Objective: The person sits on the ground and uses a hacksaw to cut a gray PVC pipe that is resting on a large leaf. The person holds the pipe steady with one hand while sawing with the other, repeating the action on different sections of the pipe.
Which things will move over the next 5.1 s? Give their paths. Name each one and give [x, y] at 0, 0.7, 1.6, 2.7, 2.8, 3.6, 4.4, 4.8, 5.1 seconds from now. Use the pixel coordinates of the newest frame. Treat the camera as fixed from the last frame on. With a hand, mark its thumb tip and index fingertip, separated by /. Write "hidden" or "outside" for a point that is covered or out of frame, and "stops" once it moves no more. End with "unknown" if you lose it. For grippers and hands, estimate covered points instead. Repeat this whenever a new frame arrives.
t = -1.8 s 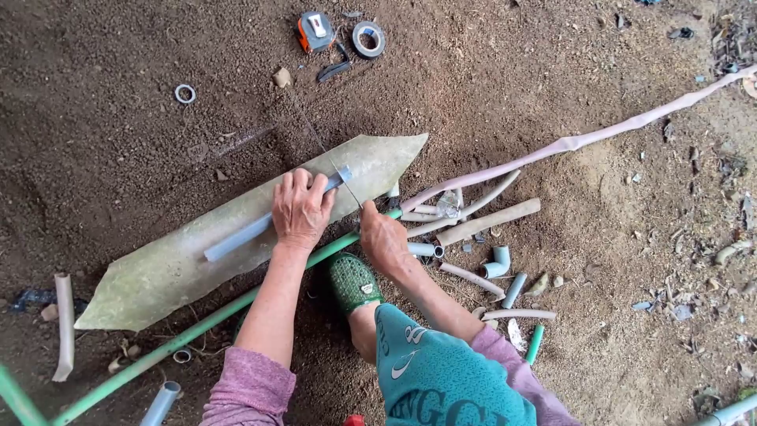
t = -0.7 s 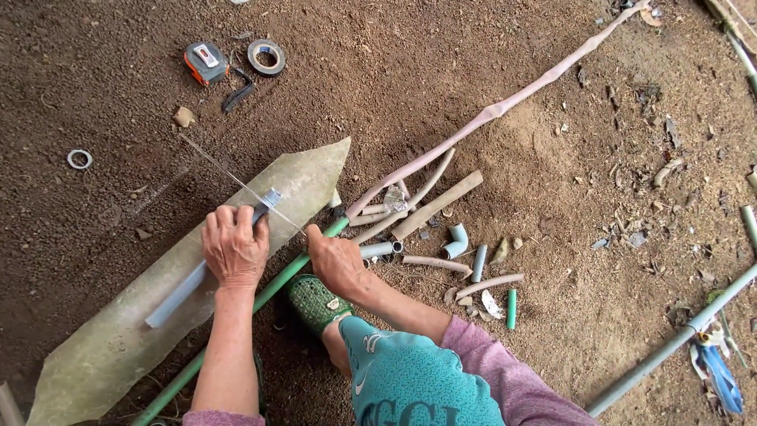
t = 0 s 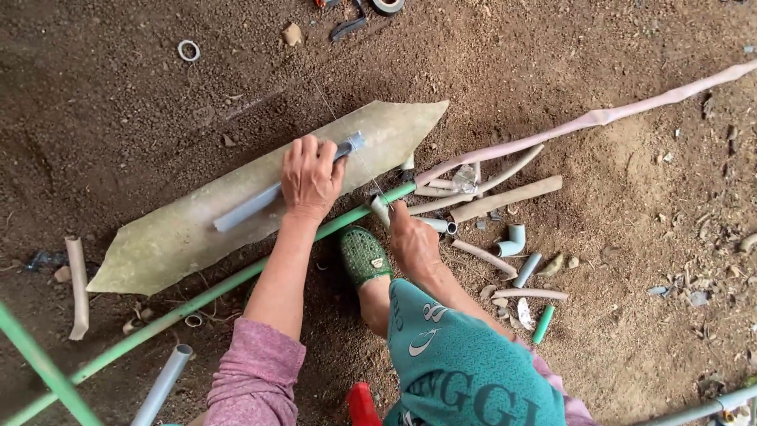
right hand: [392, 216]/[395, 217] [395, 220]/[396, 219] [376, 205]/[384, 207] [393, 213]/[389, 214] [393, 209]/[386, 213] [397, 211]/[388, 220] [399, 220]/[396, 225] [376, 213]/[392, 217] [374, 204]/[388, 208]

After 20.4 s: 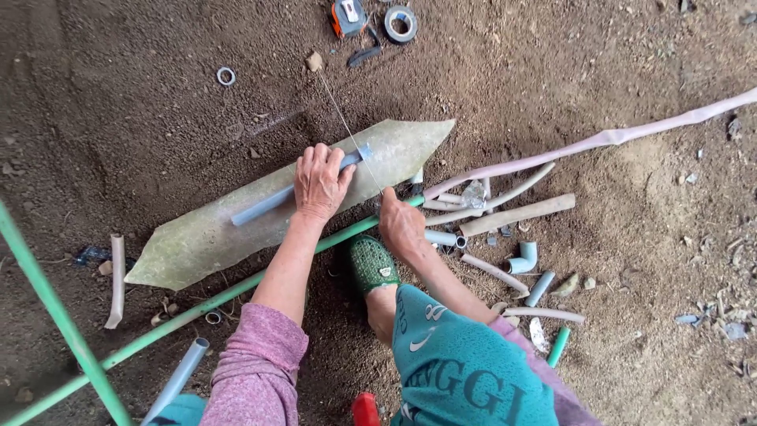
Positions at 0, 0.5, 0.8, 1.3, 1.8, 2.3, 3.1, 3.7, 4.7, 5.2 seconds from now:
short blue-gray PVC pipe: [300, 187] [351, 165] [351, 165] [346, 152] [389, 157] [388, 170] [310, 222] [321, 224] [329, 227] [326, 228]
thin-bladed hand saw: [351, 135] [394, 132] [404, 127] [406, 127] [477, 78] [440, 124] [346, 142] [349, 137] [350, 145] [351, 148]
left hand: [354, 165]/[337, 164] [264, 122]/[260, 124] [113, 197]/[112, 201] [197, 349]/[197, 347] [146, 145]/[147, 154] [376, 132]/[375, 118] [335, 181]/[337, 167] [344, 185]/[343, 170] stops
right hand: [386, 202]/[384, 208] [412, 193]/[410, 194] [418, 176]/[421, 181] [416, 160]/[419, 165] [494, 153]/[485, 163] [454, 165]/[455, 169] [386, 211]/[389, 212] [395, 203]/[390, 211] [391, 208]/[388, 216] [394, 213]/[391, 219]

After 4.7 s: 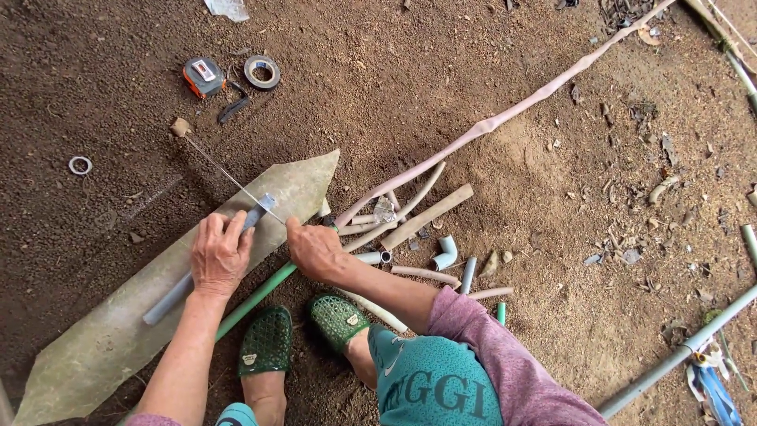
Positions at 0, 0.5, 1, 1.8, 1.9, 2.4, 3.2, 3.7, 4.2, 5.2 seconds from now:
thin-bladed hand saw: [239, 186] [241, 188] [244, 191] [243, 202] [241, 201] [232, 195] [234, 199] [226, 193] [215, 185] [211, 189]
left hand: [252, 225]/[242, 213] [251, 226]/[242, 214] [254, 229]/[245, 219] [239, 229]/[232, 225] [244, 232]/[234, 225] [245, 232]/[233, 226] [240, 234]/[228, 227] [242, 233]/[234, 226] [246, 237]/[233, 227] [239, 232]/[226, 219]
right hand: [297, 232]/[297, 240] [302, 236]/[302, 243] [307, 236]/[306, 241] [308, 251]/[307, 246] [312, 247]/[309, 246] [296, 242]/[296, 241] [298, 247]/[301, 245] [290, 238]/[290, 240] [285, 236]/[284, 240] [283, 236]/[280, 239]

